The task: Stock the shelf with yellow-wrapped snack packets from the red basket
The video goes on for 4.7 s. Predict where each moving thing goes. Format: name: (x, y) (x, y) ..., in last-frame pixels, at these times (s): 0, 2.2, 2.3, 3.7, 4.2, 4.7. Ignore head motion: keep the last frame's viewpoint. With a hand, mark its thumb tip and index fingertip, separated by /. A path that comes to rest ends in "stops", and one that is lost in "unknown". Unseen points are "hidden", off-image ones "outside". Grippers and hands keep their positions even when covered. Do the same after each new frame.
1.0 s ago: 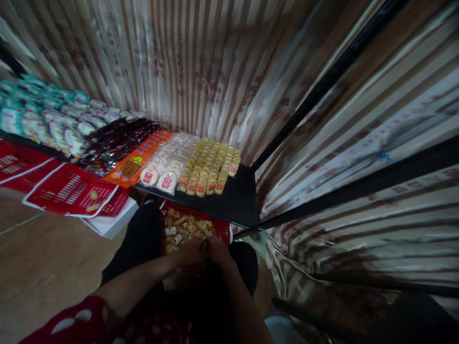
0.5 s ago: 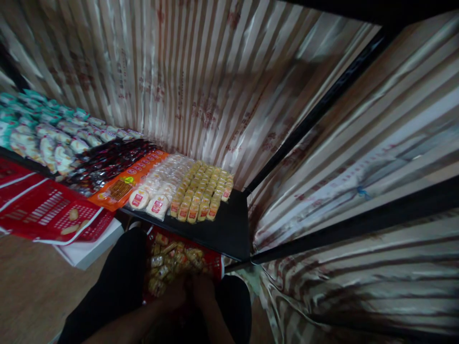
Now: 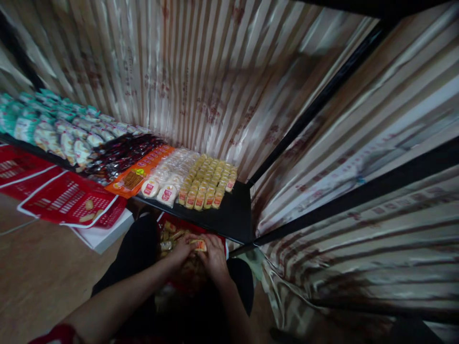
yellow-wrapped snack packet: (199, 246) (228, 192) (228, 192) (229, 188) stops
right hand: (202, 251)/(200, 235) (233, 194)/(230, 191) (234, 194)/(230, 191) (206, 247)/(202, 242) unknown

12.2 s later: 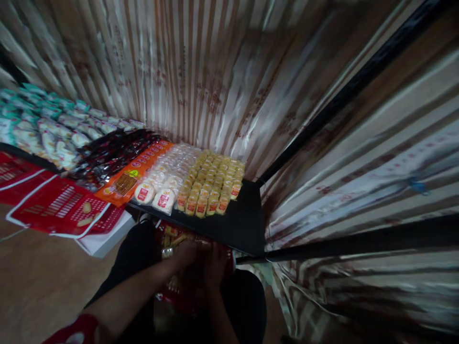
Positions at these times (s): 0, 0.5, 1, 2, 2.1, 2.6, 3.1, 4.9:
yellow-wrapped snack packet: hidden (207, 264) (237, 241) (238, 198) (237, 197) (237, 193) (236, 195) (235, 196)
left hand: (198, 252)/(202, 247) (203, 266)/(209, 257) (229, 239)/(237, 232) (243, 215)/(241, 204) (243, 214)/(242, 203) (248, 213)/(248, 200) unknown
right hand: (209, 253)/(210, 243) (207, 268)/(205, 251) (239, 248)/(235, 240) (241, 204)/(239, 198) stops

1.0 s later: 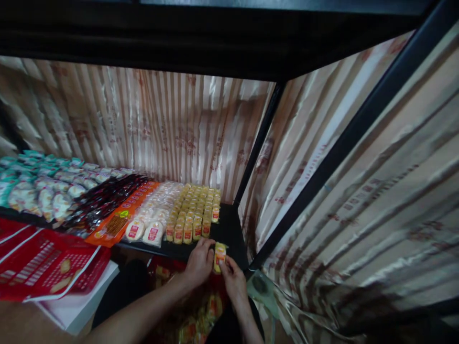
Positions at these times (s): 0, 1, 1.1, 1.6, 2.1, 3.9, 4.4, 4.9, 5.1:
yellow-wrapped snack packet: (219, 257) (217, 222) stops
yellow-wrapped snack packet: hidden hidden hidden hidden hidden hidden (189, 287) (207, 274) (221, 247)
left hand: (210, 251)/(216, 245) (222, 232)/(220, 224) (222, 232)/(220, 223) (225, 229)/(224, 219) unknown
right hand: (221, 261)/(219, 257) (219, 224)/(219, 220) stops

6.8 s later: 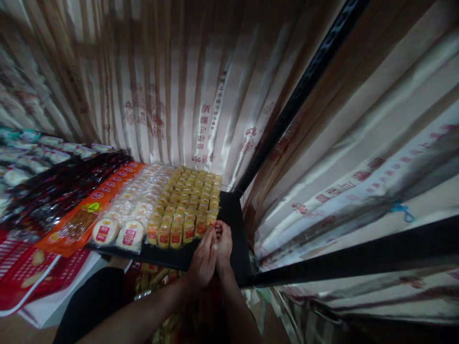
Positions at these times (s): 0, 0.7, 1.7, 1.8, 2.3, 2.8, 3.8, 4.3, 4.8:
right hand: (215, 230)/(214, 223) (225, 218)/(220, 211) (228, 202)/(221, 197) (229, 200)/(222, 194) (233, 191)/(220, 186) (235, 190)/(225, 186) (181, 292)/(180, 285) (169, 277)/(171, 272) (173, 276)/(171, 275)

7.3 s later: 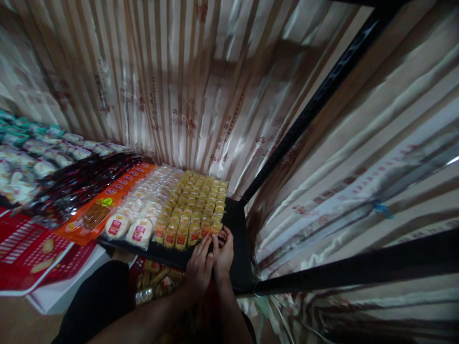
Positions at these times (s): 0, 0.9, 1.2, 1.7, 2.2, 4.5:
left hand: (209, 254)/(211, 239) (210, 253)/(210, 238) (210, 253)/(212, 238) (211, 252)/(212, 237) (208, 257)/(214, 244) (164, 303)/(171, 281)
right hand: (217, 234)/(223, 228) (215, 235)/(218, 234) (214, 235)/(217, 234) (215, 235)/(215, 237) (216, 238)/(216, 237) (190, 294)/(190, 286)

